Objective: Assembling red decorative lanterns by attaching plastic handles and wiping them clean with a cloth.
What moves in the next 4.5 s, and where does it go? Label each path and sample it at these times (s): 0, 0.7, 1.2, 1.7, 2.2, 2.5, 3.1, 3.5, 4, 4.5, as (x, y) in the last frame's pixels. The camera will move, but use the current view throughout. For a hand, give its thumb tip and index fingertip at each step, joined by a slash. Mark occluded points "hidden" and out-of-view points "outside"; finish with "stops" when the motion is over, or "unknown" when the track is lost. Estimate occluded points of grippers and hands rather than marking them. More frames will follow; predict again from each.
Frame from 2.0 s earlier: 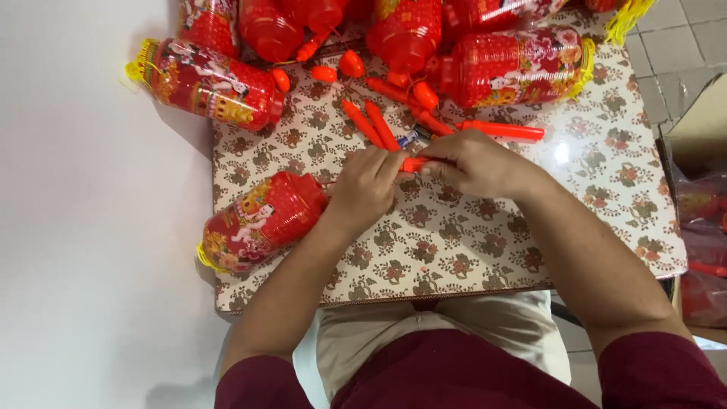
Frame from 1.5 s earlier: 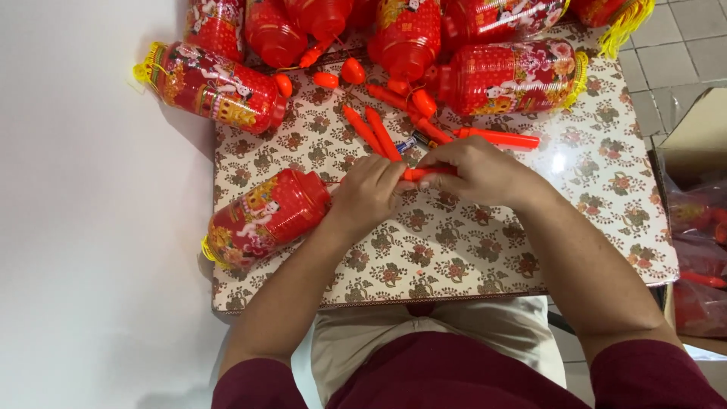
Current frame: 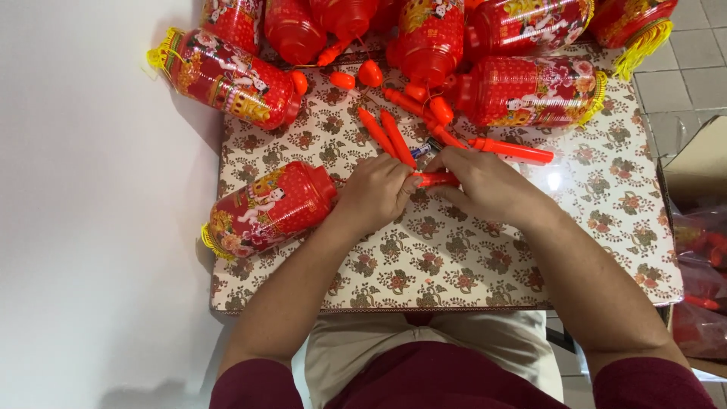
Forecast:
red plastic handle tube: (448, 178) (448, 181) (466, 154) (441, 163) (458, 156) (454, 160) (430, 173) (429, 178) (427, 180) (461, 134)
blue and white battery: (419, 151) (419, 151) (419, 151) (419, 151) (419, 151) (415, 159) (391, 157) (398, 163) (400, 166) hidden
left hand: (419, 181)/(410, 177) (422, 182)/(411, 180) (406, 186)/(395, 187) (408, 169)/(414, 151) (404, 161)/(405, 137) (416, 171)/(418, 154) (398, 164)/(390, 149) (400, 165)/(401, 151) (400, 165)/(397, 148) (427, 160)/(450, 153)
right hand: (431, 190)/(431, 171) (433, 196)/(432, 171) (451, 176)/(447, 150) (432, 168)/(415, 148) (438, 163)/(428, 135) (423, 173)/(425, 141) (418, 182)/(416, 179) (415, 187)/(408, 180) (413, 191)/(408, 185) (452, 153)/(445, 152)

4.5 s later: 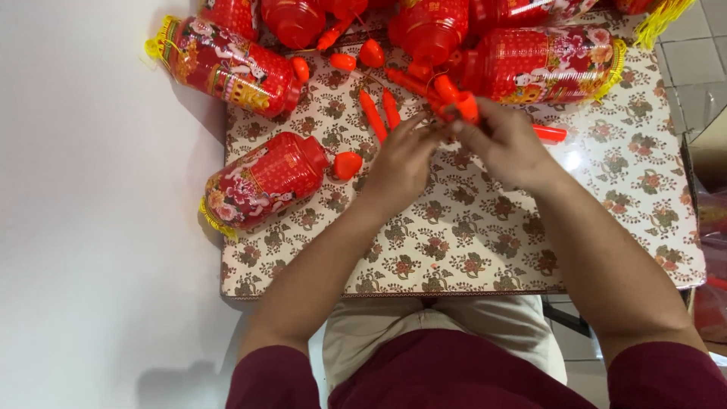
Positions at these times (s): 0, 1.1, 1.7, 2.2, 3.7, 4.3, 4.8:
red plastic handle tube: (467, 111) (439, 160) (443, 155) (443, 159) (440, 177) (430, 139) (439, 153)
red handle cap on a wire: hidden hidden hidden (408, 158) hidden (389, 136) (398, 156)
black and gold battery: (437, 130) hidden (419, 147) hidden hidden hidden hidden
left hand: (431, 141)/(455, 132) (420, 156)/(425, 144) (392, 182)/(394, 163) (421, 169)/(421, 148) (416, 173)/(424, 165) (411, 144)/(403, 131) (417, 162)/(410, 152)
right hand: (457, 132)/(451, 131) (421, 172)/(424, 168) (428, 164)/(425, 157) (431, 173)/(422, 146) (428, 184)/(425, 173) (418, 150)/(416, 131) (424, 161)/(420, 152)

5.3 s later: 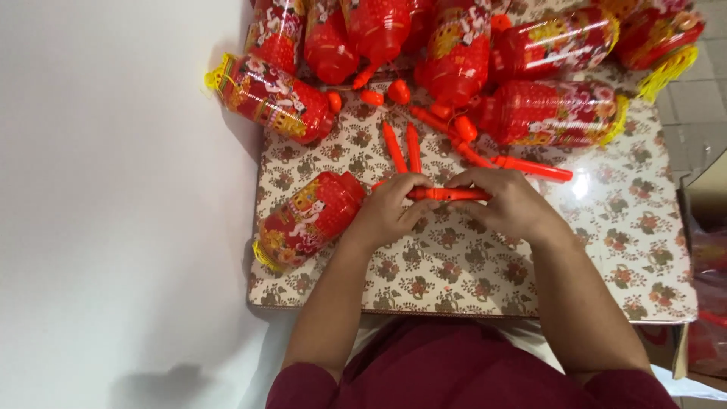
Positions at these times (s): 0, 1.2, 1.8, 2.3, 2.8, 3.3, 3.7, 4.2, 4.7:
red lantern with yellow tassel: (309, 219) (309, 219) (309, 219) (309, 219) (321, 219) (396, 208) (407, 210) stops
red plastic handle tube: (463, 194) (461, 191) (460, 190) (454, 190) (473, 170) (471, 160) (465, 167) (458, 175) (460, 178)
red handle cap on a wire: (420, 194) (425, 191) (424, 189) (422, 189) (448, 167) (465, 139) (462, 144) (454, 151) (454, 153)
left hand: (434, 205)/(428, 188) (432, 201)/(430, 187) (432, 200)/(429, 189) (429, 196)/(427, 189) (381, 224)/(360, 158) (410, 215)/(400, 157) (377, 189)/(402, 153) (373, 191)/(391, 153) (373, 186)/(386, 153)
right hand: (446, 207)/(444, 186) (442, 200)/(442, 187) (444, 200)/(449, 178) (442, 196)/(444, 184) (466, 172)/(464, 168) (469, 169)/(451, 154) (472, 165)/(446, 174) (467, 170)/(438, 182) (470, 169)/(444, 182)

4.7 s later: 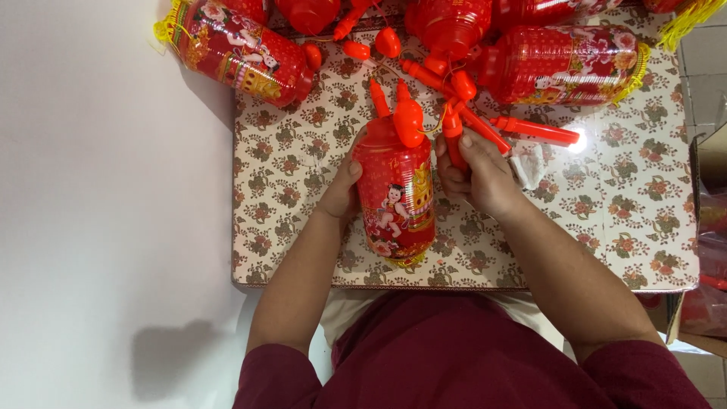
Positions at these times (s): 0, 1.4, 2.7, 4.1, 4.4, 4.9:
red lantern with yellow tassel: (395, 191) (398, 193) (334, 209) (301, 180) stops
red plastic handle tube: (456, 145) (461, 135) (475, 167) (458, 180) (454, 191) (453, 177)
red handle cap on a wire: (450, 117) (458, 112) (445, 159) (431, 183) (432, 192) (423, 179)
left hand: (359, 157)/(374, 117) (370, 162)/(386, 117) (375, 233)/(370, 169) (430, 185)/(433, 176) (436, 188)/(439, 183) (435, 188)/(431, 168)
right hand: (467, 136)/(438, 151) (467, 139)/(453, 171) (464, 165)/(463, 184) (435, 189)/(432, 186) (443, 191)/(453, 211) (431, 190)/(424, 177)

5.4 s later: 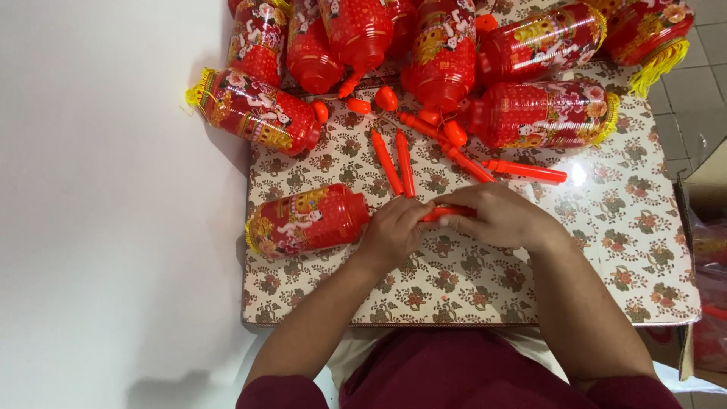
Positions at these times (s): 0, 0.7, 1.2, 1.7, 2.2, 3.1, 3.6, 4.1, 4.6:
red plastic handle tube: (457, 212) (458, 193) (459, 202) (457, 219) (457, 215) (458, 219) (458, 218) stops
red handle cap on a wire: (427, 216) (431, 194) (423, 203) (419, 224) (424, 216) (423, 223) (426, 221) (424, 217) (424, 214)
left hand: (434, 222)/(429, 208) (438, 199)/(439, 185) (431, 206)/(430, 197) (434, 221)/(427, 220) (432, 223)/(431, 216) (429, 231)/(425, 225) (432, 228)/(431, 222) (430, 224)/(430, 218) (430, 220)/(429, 212)
right hand: (432, 223)/(431, 207) (445, 199)/(441, 182) (440, 213)/(440, 193) (446, 232)/(438, 213) (444, 228)/(440, 210) (436, 234)/(436, 210) (441, 232)/(439, 215) (441, 229)/(439, 212) (445, 219)/(439, 213)

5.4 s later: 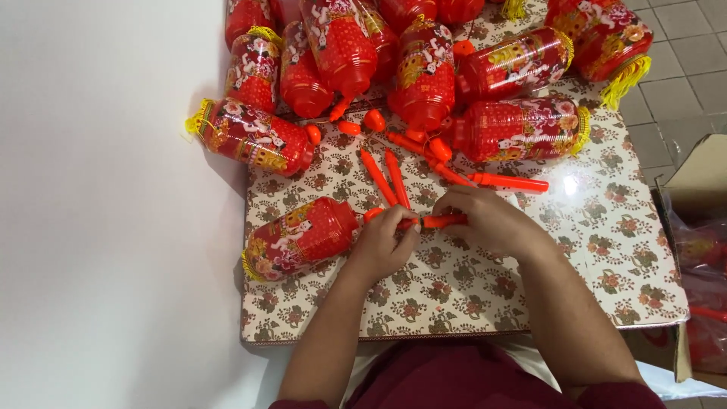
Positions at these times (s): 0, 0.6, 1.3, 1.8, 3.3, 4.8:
red plastic handle tube: (450, 220) (442, 218) (465, 189) (443, 212) (439, 217) (488, 209)
red handle cap on a wire: (408, 224) (411, 248) (411, 248) (411, 248) (411, 248) (404, 237)
blue and white battery: hidden hidden (416, 216) (405, 202) (425, 181) (425, 181)
black and gold battery: (421, 223) (404, 222) (399, 237) (396, 231) (405, 213) (413, 190)
left hand: (411, 231)/(416, 224) (399, 204)/(412, 206) (411, 213)/(417, 207) (395, 202)/(405, 209) (406, 213)/(404, 198) (404, 249)/(409, 219)
right hand: (442, 232)/(436, 214) (431, 227)/(425, 208) (467, 183)/(480, 146) (416, 213)/(411, 198) (412, 221)/(406, 205) (459, 184)/(459, 208)

